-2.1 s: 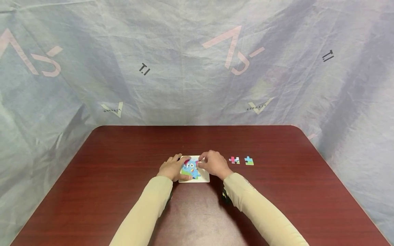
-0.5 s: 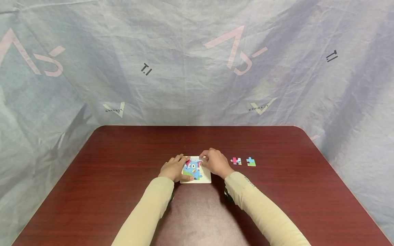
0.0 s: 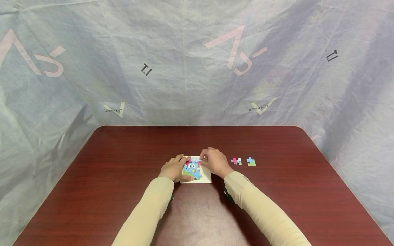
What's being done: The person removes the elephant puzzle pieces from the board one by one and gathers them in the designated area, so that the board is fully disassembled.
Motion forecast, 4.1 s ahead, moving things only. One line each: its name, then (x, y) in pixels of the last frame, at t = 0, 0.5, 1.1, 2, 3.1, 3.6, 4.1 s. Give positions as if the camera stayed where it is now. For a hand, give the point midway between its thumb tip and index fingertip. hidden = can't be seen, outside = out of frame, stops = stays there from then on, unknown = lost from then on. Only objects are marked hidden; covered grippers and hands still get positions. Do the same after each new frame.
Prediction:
right hand: (203, 162) (203, 162) (201, 161) (199, 163) (203, 166) (203, 170) (204, 171)

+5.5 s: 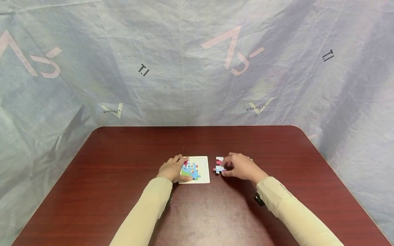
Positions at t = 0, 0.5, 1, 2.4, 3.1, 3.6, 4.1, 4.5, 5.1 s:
right hand: (224, 171) (226, 174) (225, 173) (201, 165) (196, 168) (195, 168) (198, 170) (199, 169) (201, 167)

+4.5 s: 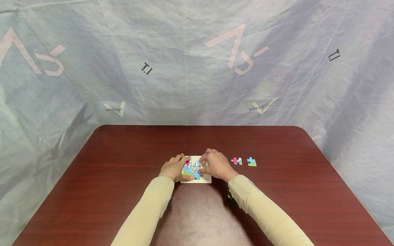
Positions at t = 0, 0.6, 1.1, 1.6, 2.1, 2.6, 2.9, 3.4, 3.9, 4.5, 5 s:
blue puzzle piece with elephant eye: (196, 166) (197, 164) (203, 164) (208, 163) (217, 162) (226, 165) (232, 167) (239, 172) stops
right hand: (201, 169) (203, 167) (208, 166) (213, 165) (222, 164) (232, 166) (237, 168) (243, 172) (244, 174) (243, 168) (232, 167)

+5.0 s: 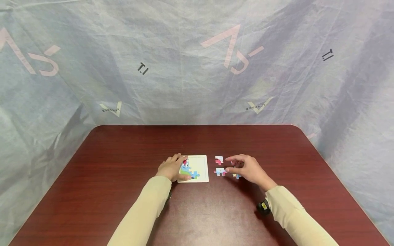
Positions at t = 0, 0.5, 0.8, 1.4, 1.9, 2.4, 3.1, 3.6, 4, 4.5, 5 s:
right hand: (228, 166) (217, 168) (209, 170) (200, 172) (197, 176) (197, 176) (197, 175) (202, 170) (203, 174) stops

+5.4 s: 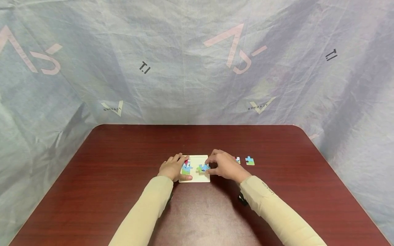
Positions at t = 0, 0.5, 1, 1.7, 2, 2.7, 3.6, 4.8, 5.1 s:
green and blue puzzle piece: (203, 168) (213, 166) (224, 163) (239, 166) (244, 169) (252, 173) stops
right hand: (208, 170) (218, 167) (228, 165) (244, 167) (249, 170) (257, 174) (248, 166) (221, 163) (213, 162)

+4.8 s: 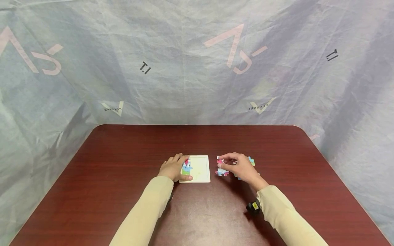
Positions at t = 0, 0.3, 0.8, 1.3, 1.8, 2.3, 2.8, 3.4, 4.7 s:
right hand: (221, 163) (213, 163) (200, 163) (193, 165) stops

